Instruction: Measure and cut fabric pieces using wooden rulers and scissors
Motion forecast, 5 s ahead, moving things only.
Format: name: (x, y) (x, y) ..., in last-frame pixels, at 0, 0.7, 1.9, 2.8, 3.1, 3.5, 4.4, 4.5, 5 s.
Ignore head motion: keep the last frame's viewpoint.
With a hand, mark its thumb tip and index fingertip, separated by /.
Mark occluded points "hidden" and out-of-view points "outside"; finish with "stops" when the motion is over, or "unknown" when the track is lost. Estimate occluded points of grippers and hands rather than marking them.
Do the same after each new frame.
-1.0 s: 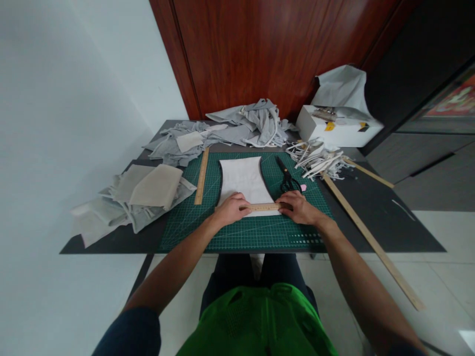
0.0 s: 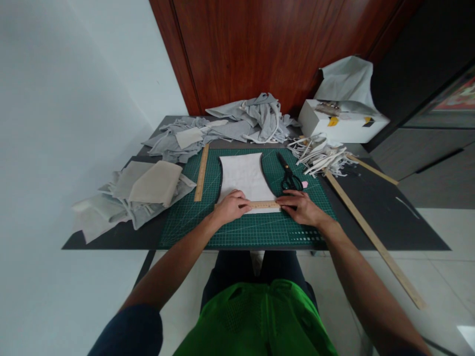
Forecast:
left hand: (250, 207)/(252, 206) (231, 203)/(232, 203) (211, 213)/(214, 209) (214, 207)/(213, 208) (213, 206)/(215, 207) (234, 212)/(245, 214) stops
right hand: (283, 207)/(276, 205) (254, 206)/(251, 210) (253, 212)/(247, 213) (258, 210)/(251, 209) (271, 208)/(266, 206) (273, 209)/(266, 204) (282, 202)/(268, 198) (282, 204)/(268, 199) (282, 204)/(272, 203)

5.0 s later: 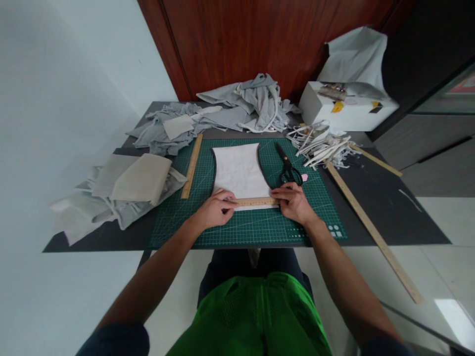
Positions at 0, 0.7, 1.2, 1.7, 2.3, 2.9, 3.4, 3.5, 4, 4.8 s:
left hand: (232, 209)/(241, 209) (234, 209)/(239, 213) (235, 215)/(237, 216) (233, 216)/(240, 215) (224, 214)/(243, 212) (227, 208)/(230, 206) (224, 206)/(223, 205) (222, 206)/(221, 205) (220, 206)/(216, 204) (219, 205)/(220, 199)
right hand: (280, 199)/(269, 198) (272, 207)/(271, 203) (272, 207)/(270, 203) (261, 201)/(255, 195) (263, 204)/(254, 194) (264, 204)/(255, 195) (265, 208)/(260, 203) (265, 208)/(260, 203) (269, 205)/(262, 203) (271, 202)/(263, 203)

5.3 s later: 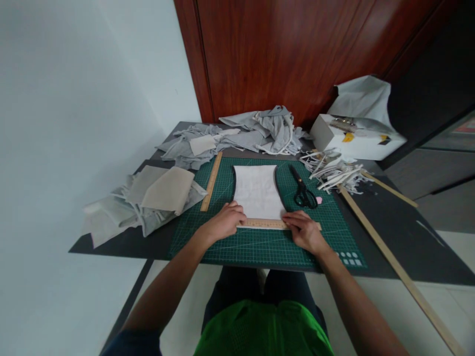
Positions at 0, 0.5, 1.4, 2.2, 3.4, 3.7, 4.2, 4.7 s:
left hand: (233, 223)/(243, 229) (237, 222)/(240, 221) (234, 220)/(237, 216) (242, 168)/(240, 170) (248, 161)/(250, 161) (250, 159)/(252, 158) (251, 181)/(249, 170) (251, 180)/(249, 170)
right hand: (288, 221)/(281, 222) (288, 223)/(281, 223) (256, 205)/(251, 196) stops

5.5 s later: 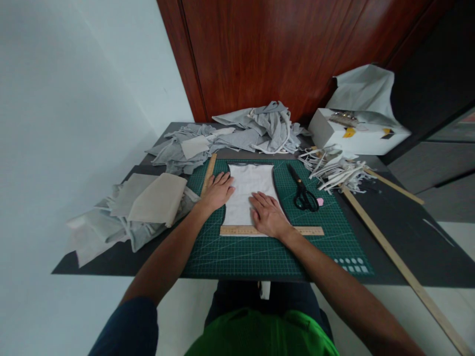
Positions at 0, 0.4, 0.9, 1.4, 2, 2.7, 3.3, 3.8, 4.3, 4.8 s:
short wooden ruler: (207, 179) (207, 179) (207, 179) (207, 189) (240, 208) (238, 208) (233, 207) stops
left hand: (233, 189)/(235, 180) (229, 206)/(233, 194) (226, 201)/(228, 193) (210, 184)/(208, 180) (242, 208)/(240, 201) (242, 207)/(245, 192) (238, 207)/(239, 191) (233, 205)/(237, 192) stops

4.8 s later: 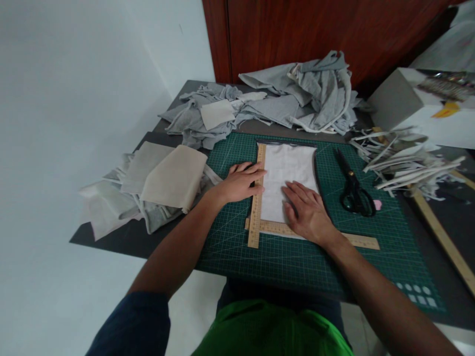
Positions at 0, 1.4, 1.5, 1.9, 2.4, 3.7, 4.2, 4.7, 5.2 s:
short wooden ruler: (258, 192) (254, 195) (255, 196) (255, 195) (257, 192) (257, 194) (257, 195) (256, 194) (247, 184)
left hand: (263, 189)/(267, 174) (258, 188)/(264, 171) (258, 188)/(264, 171) (259, 188)/(265, 172) (260, 188)/(265, 173) (260, 188)/(265, 172) (260, 188)/(265, 173) (262, 183)/(264, 177) (254, 168)/(259, 168)

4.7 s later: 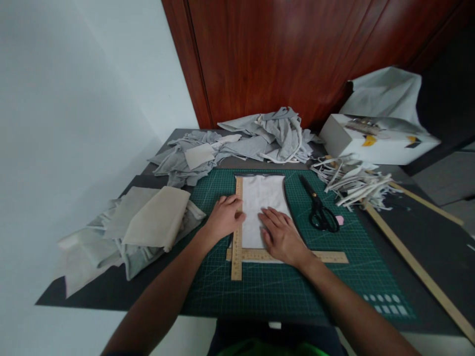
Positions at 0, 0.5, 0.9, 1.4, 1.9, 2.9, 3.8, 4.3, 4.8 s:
short wooden ruler: (237, 224) (229, 215) (251, 191) (257, 186) (259, 187) (263, 184) (263, 183) stops
left hand: (242, 214)/(245, 207) (234, 200)/(239, 199) (248, 191)/(257, 190) (262, 185)/(267, 188) (256, 185)/(257, 182) (235, 188)/(239, 181) (235, 187)/(239, 181) (245, 192)/(248, 188) (246, 192)/(246, 181)
right hand: (264, 231)/(258, 216) (264, 229)/(258, 217) (265, 225)/(258, 217) (278, 193)/(270, 185) (275, 191)/(269, 184) (288, 190)/(284, 183) (276, 193)/(272, 183) stops

